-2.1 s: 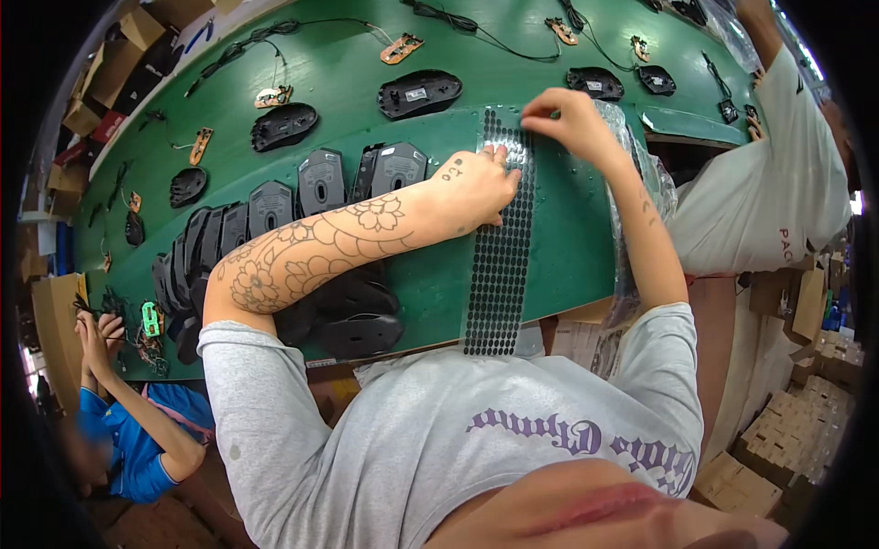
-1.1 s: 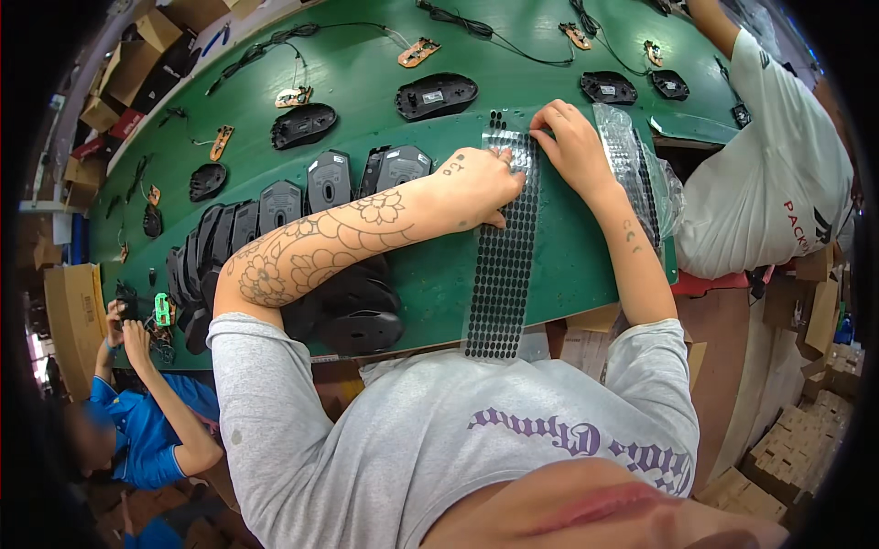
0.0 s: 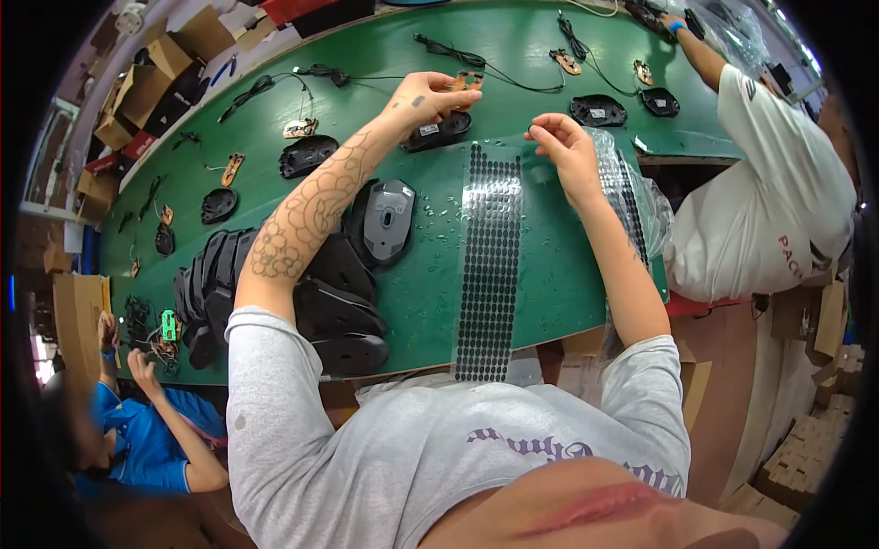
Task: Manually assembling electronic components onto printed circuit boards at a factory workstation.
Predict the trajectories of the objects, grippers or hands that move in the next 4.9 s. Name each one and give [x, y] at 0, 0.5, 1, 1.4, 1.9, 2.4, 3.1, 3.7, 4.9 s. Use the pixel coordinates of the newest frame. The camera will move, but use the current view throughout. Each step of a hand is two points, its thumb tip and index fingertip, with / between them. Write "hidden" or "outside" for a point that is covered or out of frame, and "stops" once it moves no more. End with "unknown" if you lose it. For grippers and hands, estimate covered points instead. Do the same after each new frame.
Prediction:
orange mouse circuit board with cable: [467, 85] [509, 129] [513, 131] [514, 132] [522, 120] [511, 131] [509, 132] stops
left hand: [474, 97]/[464, 103] [498, 135]/[500, 136] [500, 138]/[500, 140] [501, 140]/[504, 140] [465, 145]/[467, 141] [463, 147]/[466, 142] [460, 146]/[460, 141] [480, 121]/[481, 118] [486, 121]/[488, 118]
right hand: [535, 133]/[533, 126] [533, 134]/[552, 135] [530, 138]/[557, 141] [529, 137]/[539, 136] [540, 125]/[533, 122] [531, 131]/[524, 129] [527, 130]/[521, 128] stops

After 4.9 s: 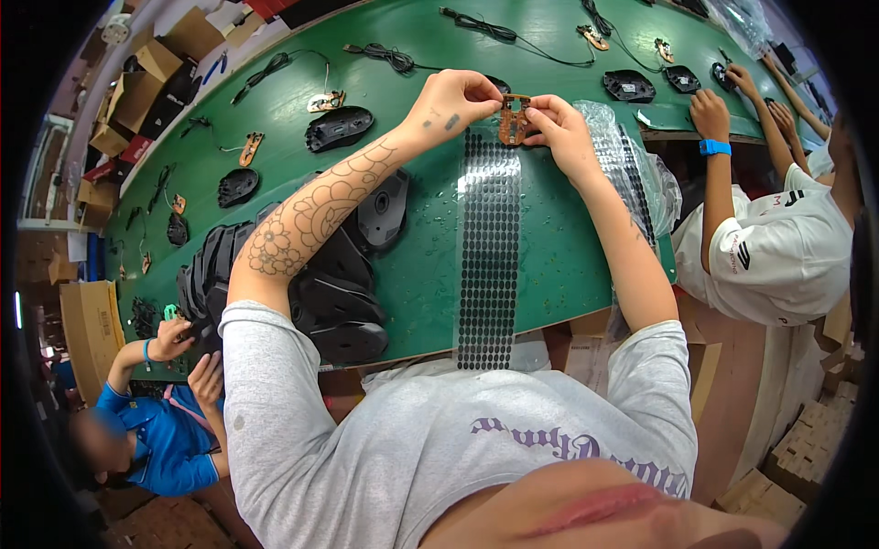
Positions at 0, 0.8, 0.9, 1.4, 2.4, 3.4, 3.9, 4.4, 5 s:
orange mouse circuit board with cable: [514, 121] [516, 117] [513, 114] [448, 10] [514, 56] stops
orange mouse circuit board with cable: [327, 100] [327, 100] [327, 100] [331, 99] [337, 98] [449, 89] [481, 122] [482, 132] [483, 129]
left hand: [493, 107]/[495, 105] [494, 100]/[493, 100] [493, 99]/[491, 100] outside/[436, 1] [342, 80]/[331, 85] [450, 88]/[450, 87] [482, 129]/[477, 119] [485, 142]/[477, 130] [488, 143]/[482, 127]
right hand: [529, 113]/[524, 109] [530, 110]/[523, 106] [531, 110]/[524, 106] [523, 136]/[521, 127] [524, 143]/[526, 134] [527, 146]/[528, 137] [523, 145]/[518, 137] [530, 149]/[533, 135] [524, 123]/[546, 116]

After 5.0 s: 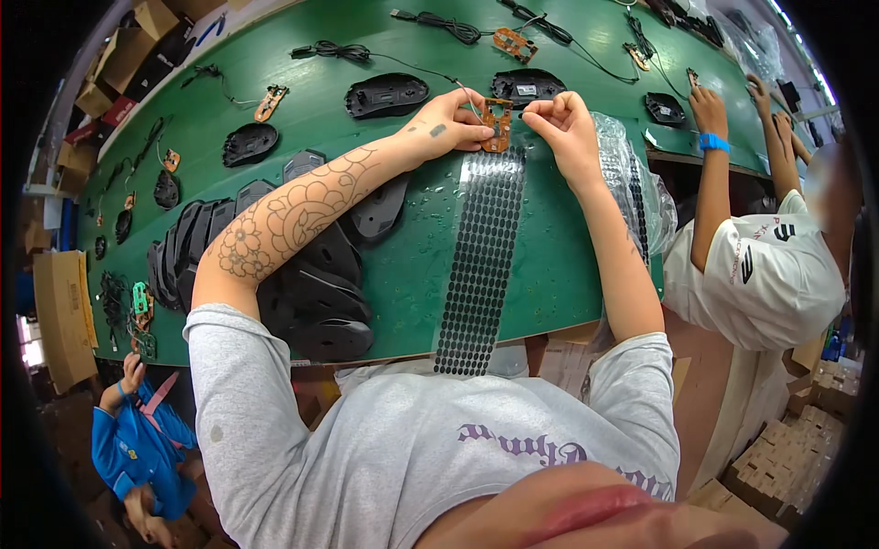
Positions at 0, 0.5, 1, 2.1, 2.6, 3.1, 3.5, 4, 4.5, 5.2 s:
left hand: [487, 134]/[482, 115] [490, 134]/[487, 114] [491, 137]/[489, 114] [475, 130]/[474, 123] [479, 129]/[475, 123] [458, 123]/[455, 119] [469, 123]/[470, 116] [457, 129]/[464, 122] [460, 124]/[463, 115] [477, 106]/[479, 101]
right hand: [528, 119]/[552, 116] [520, 121]/[541, 111] [520, 122]/[539, 113] [528, 126]/[541, 118] [533, 127]/[544, 119] [508, 123]/[521, 115] [518, 122]/[531, 114] [504, 129]/[517, 122] [509, 128]/[520, 122] [514, 124]/[525, 118]

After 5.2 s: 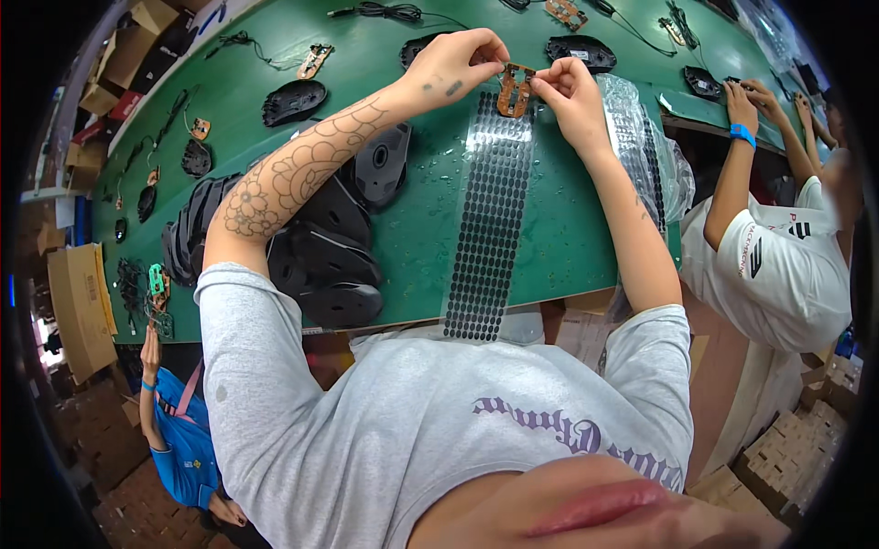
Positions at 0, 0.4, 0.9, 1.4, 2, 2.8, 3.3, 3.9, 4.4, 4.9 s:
orange mouse circuit board with cable: [515, 91] [517, 90] [515, 87] [516, 82] [517, 84] [518, 77] [494, 47] [466, 18] [479, 15] [479, 15]
orange mouse circuit board with cable: [313, 62] [313, 62] [313, 62] [313, 62] [313, 62] [313, 62] [313, 62] hidden hidden [365, 38]
left hand: [496, 67]/[498, 61] [494, 73]/[492, 66] [497, 71]/[488, 66] [501, 65]/[485, 63] [500, 67]/[487, 63] [509, 56]/[508, 60] outside [461, 3]/outside [365, 35]/[347, 42] [374, 39]/[354, 40]
right hand: [536, 85]/[549, 78] [537, 85]/[553, 81] [537, 84]/[559, 85] [540, 81]/[565, 87] [541, 80]/[567, 88] [546, 75]/[565, 84] [553, 75]/[560, 75] [506, 100]/[512, 87] stops

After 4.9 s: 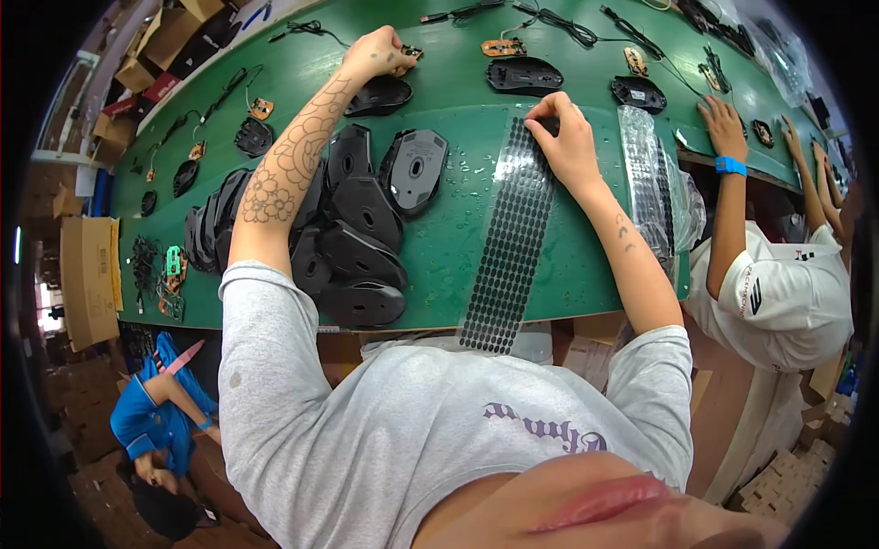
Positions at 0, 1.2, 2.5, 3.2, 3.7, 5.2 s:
orange mouse circuit board with cable: [408, 58] [510, 114] [520, 113] [527, 115] [555, 91] [539, 100]
left hand: [412, 60]/[394, 59] [516, 104]/[508, 116] [521, 115]/[513, 120] [505, 126]/[516, 117] [505, 132]/[519, 118] [504, 129]/[503, 125]
right hand: [533, 124]/[540, 117] [532, 127]/[539, 119] [544, 115]/[568, 110] [530, 118]/[548, 108] [559, 104]/[577, 109] [565, 104]/[579, 110]

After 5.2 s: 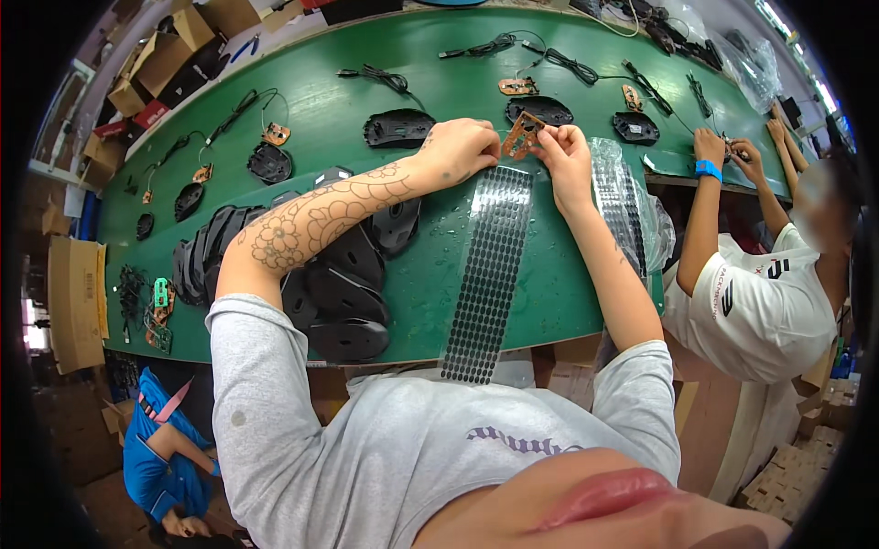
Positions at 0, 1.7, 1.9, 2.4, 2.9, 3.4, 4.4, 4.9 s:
orange mouse circuit board with cable: [522, 136] [519, 139] [518, 141] [517, 142] [521, 147] hidden hidden [465, 98]
left hand: [488, 163]/[487, 159] [498, 130]/[500, 126] [500, 130]/[503, 124] [500, 130]/[495, 128] [508, 131]/[510, 133] outside outside [458, 84]/[460, 84]

